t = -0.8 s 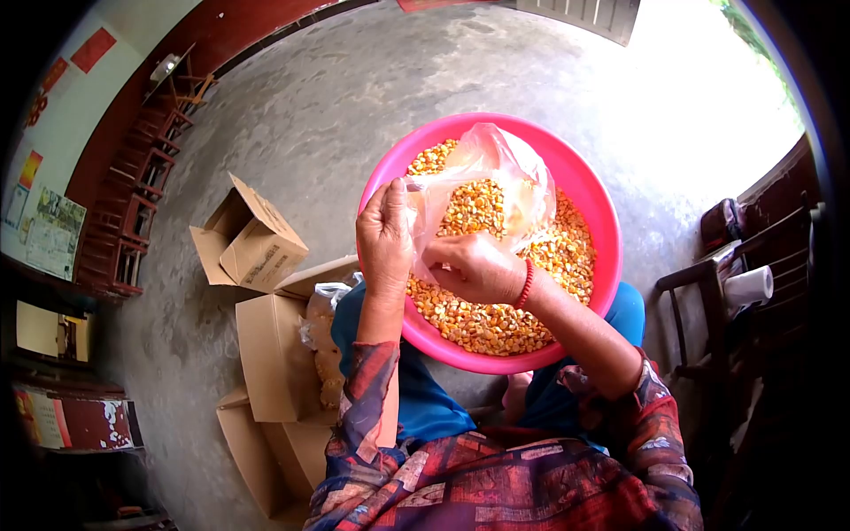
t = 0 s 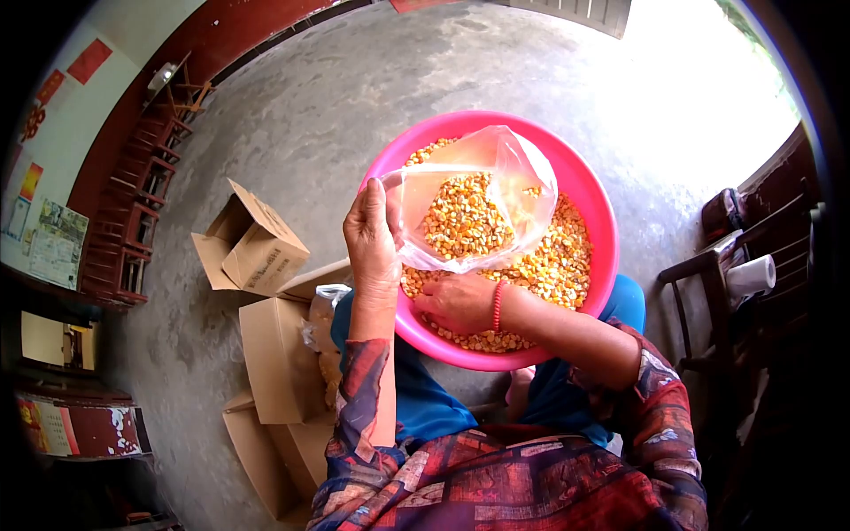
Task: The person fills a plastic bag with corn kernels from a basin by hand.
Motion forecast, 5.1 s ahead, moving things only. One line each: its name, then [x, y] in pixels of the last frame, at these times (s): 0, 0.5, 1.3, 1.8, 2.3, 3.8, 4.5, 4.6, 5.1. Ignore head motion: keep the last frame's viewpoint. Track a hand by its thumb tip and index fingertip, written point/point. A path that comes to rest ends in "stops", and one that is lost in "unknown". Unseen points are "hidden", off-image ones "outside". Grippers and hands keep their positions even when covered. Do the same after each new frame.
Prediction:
clear plastic bag: [475, 199] [473, 193] [479, 191] [468, 202] [486, 216] [483, 235] [503, 249] [505, 245] [508, 253]
handful of corn kernels: hidden [450, 292] [463, 202] hidden hidden hidden hidden hidden hidden
left hand: [373, 181]/[400, 180] [390, 184]/[397, 164] [404, 220]/[395, 150] [395, 215]/[386, 156] [405, 207]/[405, 168] [384, 137]/[395, 131] [446, 151]/[454, 116] [452, 155]/[459, 111] [482, 207]/[449, 114]
right hand: [430, 317]/[429, 309] [424, 275]/[429, 296] [451, 178]/[453, 198] [491, 191]/[480, 177] [554, 262]/[549, 253] [613, 196]/[619, 187] [596, 162]/[579, 151] [586, 170]/[569, 143] [527, 172]/[520, 160]

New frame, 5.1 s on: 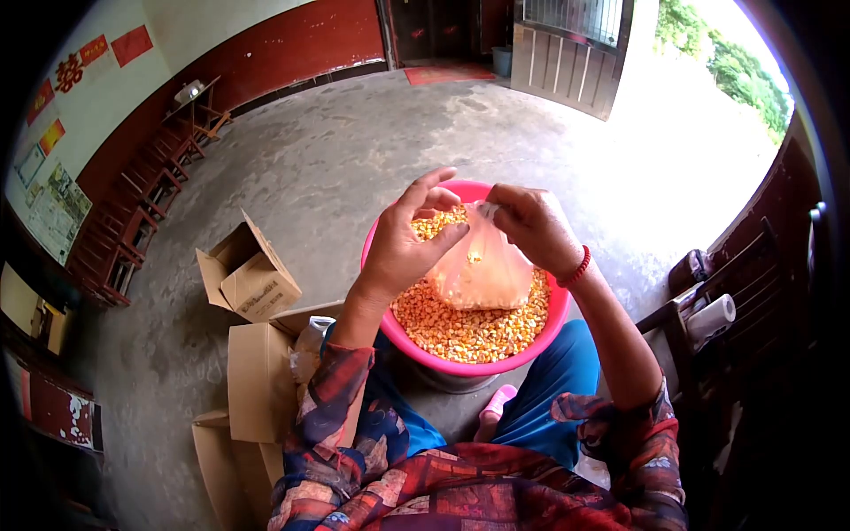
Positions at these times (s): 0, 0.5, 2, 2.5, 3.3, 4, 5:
clear plastic bag: [481, 265] [486, 280] [492, 262] [479, 271] [447, 300] [438, 287] [438, 287]
left hand: [466, 230]/[452, 174] [494, 330]/[487, 264] [497, 290]/[460, 224] [493, 300]/[472, 244] [467, 301]/[460, 285] [451, 245]/[465, 246] [448, 262]/[449, 265]
right hand: [495, 213]/[491, 206] [465, 223]/[449, 214] [476, 264]/[474, 253] [463, 296]/[458, 270] [449, 304]/[429, 274] [467, 240]/[455, 250] [443, 317]/[427, 269]

